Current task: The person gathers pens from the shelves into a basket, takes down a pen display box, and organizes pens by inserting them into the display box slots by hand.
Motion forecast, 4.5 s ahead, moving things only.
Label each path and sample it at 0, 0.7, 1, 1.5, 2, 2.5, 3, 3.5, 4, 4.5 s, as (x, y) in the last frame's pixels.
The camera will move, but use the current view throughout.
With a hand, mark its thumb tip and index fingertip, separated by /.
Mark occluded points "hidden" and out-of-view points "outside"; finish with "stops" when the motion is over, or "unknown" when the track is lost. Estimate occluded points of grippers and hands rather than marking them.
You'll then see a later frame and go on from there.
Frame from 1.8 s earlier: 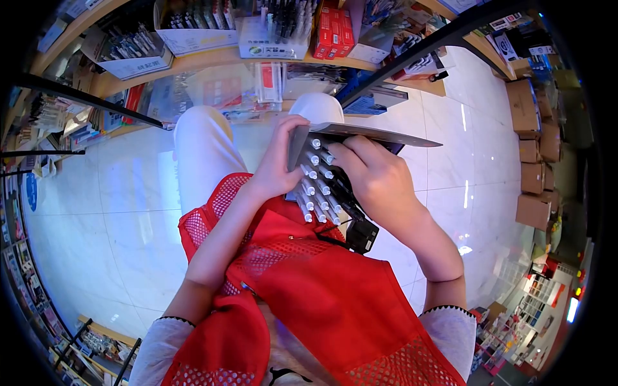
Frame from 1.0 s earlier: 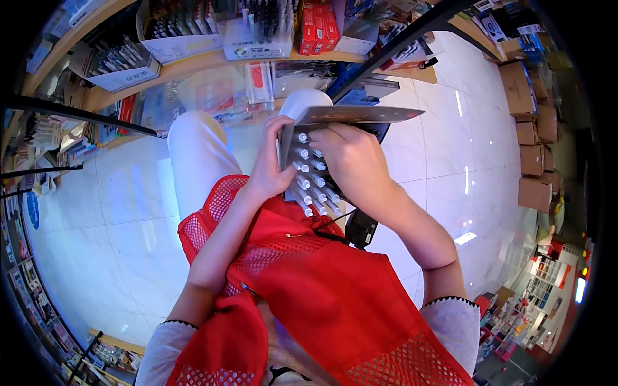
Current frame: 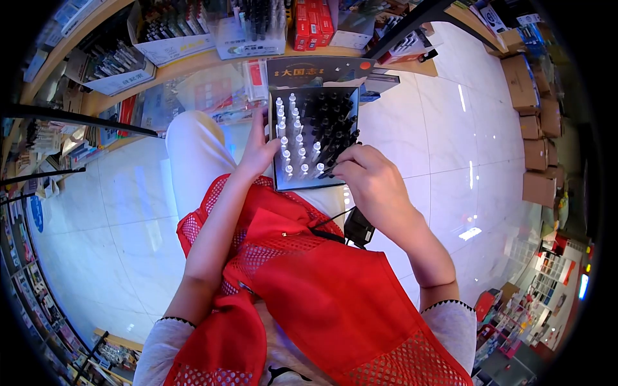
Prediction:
pen display box: (315, 128) (319, 143) (319, 141) (319, 137) (318, 134) (315, 129) (314, 126) (318, 134) (319, 143) (317, 141)
left hand: (280, 141)/(275, 105) (281, 158)/(276, 113) (279, 156)/(276, 111) (279, 156)/(274, 112) (278, 154)/(274, 111) (281, 150)/(277, 111) (281, 150)/(275, 110) (280, 152)/(274, 111) stops
right hand: (351, 175)/(342, 171) (339, 180)/(331, 166) (332, 174)/(330, 165) (339, 176)/(331, 158) (338, 172)/(324, 159) (324, 152)/(313, 144) (318, 150)/(310, 144) (327, 154)/(329, 148) (331, 160)/(333, 151) (328, 170)/(328, 157)

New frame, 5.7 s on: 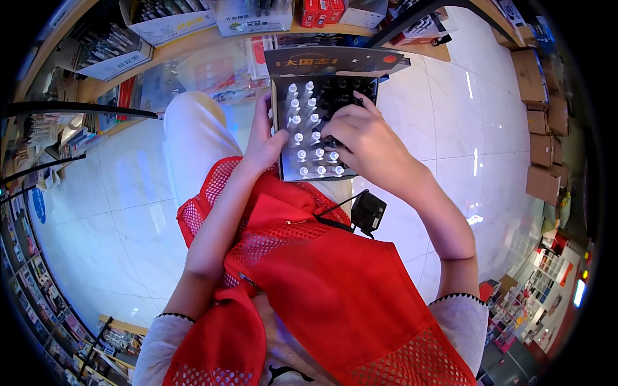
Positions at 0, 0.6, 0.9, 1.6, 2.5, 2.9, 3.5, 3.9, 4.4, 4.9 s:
pen display box: (321, 116) (324, 118) (327, 119) (326, 117) (322, 111) (324, 107) (326, 99) (325, 97) (327, 90) (326, 95)
left hand: (284, 132)/(279, 92) (284, 137)/(278, 94) (286, 137)/(280, 95) (287, 138)/(281, 94) (286, 125)/(280, 89) (287, 118)/(281, 82) (289, 106)/(287, 84) (292, 100)/(288, 81) (297, 90)/(296, 78) (297, 96)/(292, 79)
right hand: (338, 147)/(329, 134) (351, 144)/(349, 129) (350, 150)/(351, 134) (341, 154)/(334, 139) (357, 118)/(362, 108) (362, 153)/(372, 146) (366, 106)/(381, 103) (368, 138)/(366, 127) (364, 112)/(371, 106) (341, 119)/(346, 113)

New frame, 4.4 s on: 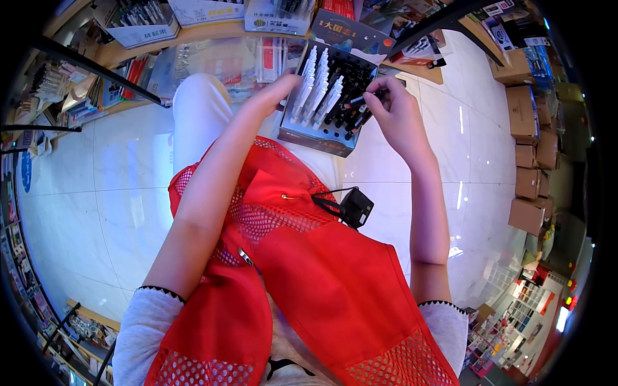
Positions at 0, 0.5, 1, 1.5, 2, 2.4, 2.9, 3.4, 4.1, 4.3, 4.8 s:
pen display box: (330, 89) (330, 91) (332, 93) (334, 93) (331, 93) (330, 94) (331, 92) (328, 93) (323, 93) (320, 93) (317, 99)
black pen: hidden hidden hidden hidden (363, 124) (358, 121) (356, 123) (357, 118) (388, 124) (401, 126) (413, 49)
left hand: (305, 83)/(304, 76) (305, 86)/(302, 74) (306, 90)/(299, 76) (304, 89)/(297, 73) (302, 89)/(297, 72) (300, 91)/(296, 73) (304, 90)/(295, 74) (302, 91)/(298, 73) (297, 89)/(292, 78) (292, 91)/(287, 78) (290, 101)/(282, 83)
right hand: (365, 96)/(371, 92) (345, 100)/(349, 97) (336, 124)/(340, 118) (358, 128)/(370, 126) (366, 112)/(371, 117) (348, 123)/(356, 125) (348, 130)/(355, 127) (358, 114)/(367, 115) (408, 112)/(401, 111) (426, 117)/(416, 114) (463, 56)/(446, 47)

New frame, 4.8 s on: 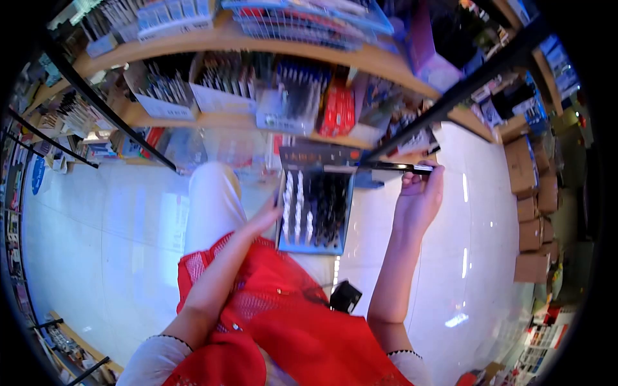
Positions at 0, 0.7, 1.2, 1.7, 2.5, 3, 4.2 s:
black pen: (396, 167) outside hidden hidden hidden hidden hidden
black pen: hidden hidden hidden (340, 229) (362, 234) (350, 238) hidden
right hand: (441, 167)/(427, 161) outside (372, 176)/(368, 177) (342, 214)/(349, 210) (361, 231)/(370, 231) (345, 239)/(353, 237) (364, 204)/(373, 203)

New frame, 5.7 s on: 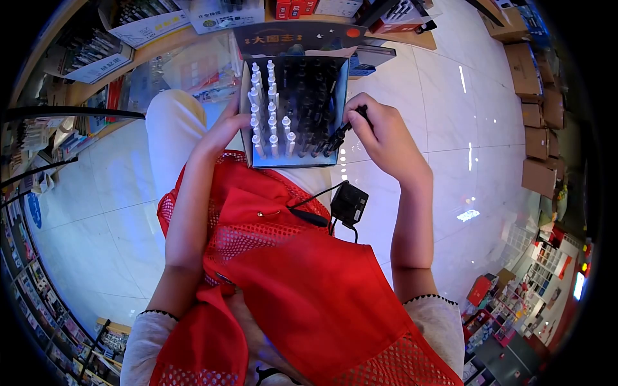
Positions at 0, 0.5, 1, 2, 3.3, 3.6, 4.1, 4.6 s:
small silver and blue packet: hidden hidden hidden hidden (353, 67) (375, 72) (374, 93) (410, 114)
right hand: (349, 115)/(351, 115) (339, 121)/(340, 118) (358, 117)/(350, 108) (352, 117)/(350, 104) (367, 74)/(370, 71) (391, 83)/(400, 83) (396, 101)/(414, 83) (434, 103)/(427, 84)

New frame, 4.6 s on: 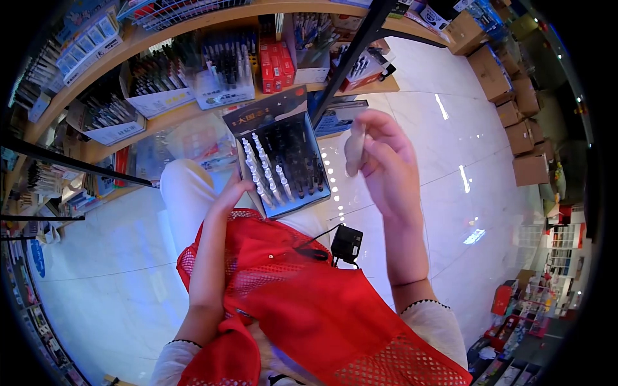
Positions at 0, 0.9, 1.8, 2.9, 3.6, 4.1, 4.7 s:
pen display box: (280, 156) (274, 160) (282, 158) (284, 159) (266, 166) (273, 164) (274, 162)
small silver and blue packet: (354, 150) (297, 106) (298, 2) hidden hidden hidden hidden
left hand: (252, 185)/(246, 157) (254, 186)/(249, 151) (252, 187)/(244, 151) (254, 187)/(249, 155) (240, 185)/(238, 158) (244, 183)/(241, 150) (250, 176)/(241, 149)
right hand: (366, 138)/(361, 128) (314, 111)/(296, 102) outside (411, 84)/(402, 78) outside (291, 138)/(295, 129) (289, 127)/(293, 121)

